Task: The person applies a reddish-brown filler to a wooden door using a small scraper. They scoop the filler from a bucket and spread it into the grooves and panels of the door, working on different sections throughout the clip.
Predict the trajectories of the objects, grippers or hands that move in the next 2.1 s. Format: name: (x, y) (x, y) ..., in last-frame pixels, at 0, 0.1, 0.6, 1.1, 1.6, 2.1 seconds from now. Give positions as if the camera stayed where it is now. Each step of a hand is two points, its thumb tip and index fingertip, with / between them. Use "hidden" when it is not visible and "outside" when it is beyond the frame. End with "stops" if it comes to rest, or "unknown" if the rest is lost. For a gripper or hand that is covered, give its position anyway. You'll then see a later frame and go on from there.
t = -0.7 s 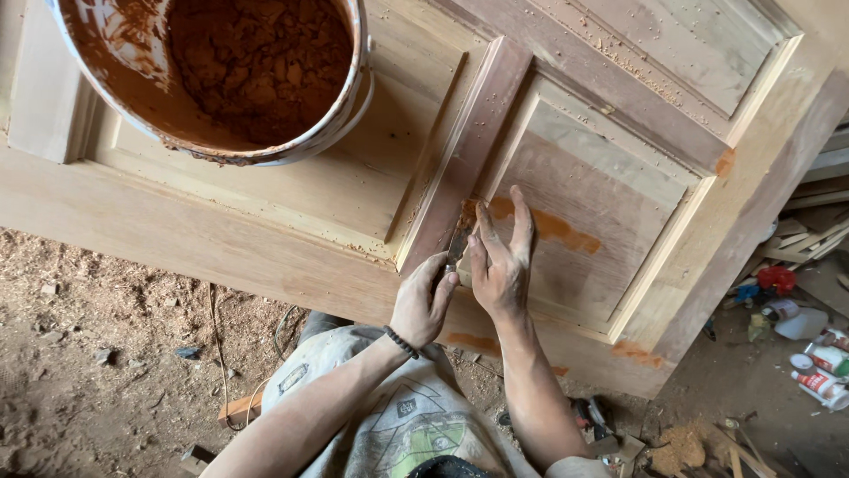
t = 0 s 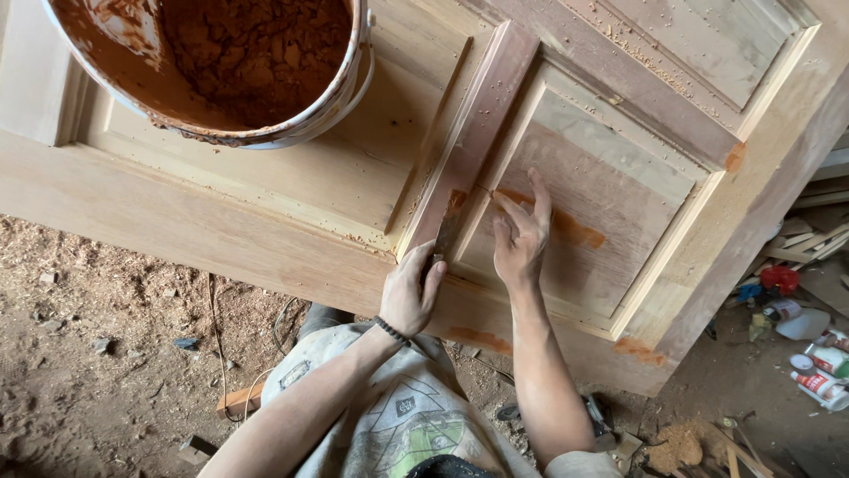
right hand: (499, 222)/(496, 203) (497, 220)/(491, 200) (490, 209)/(479, 192) (511, 212)/(489, 200) (497, 229)/(482, 210) (492, 226)/(485, 193)

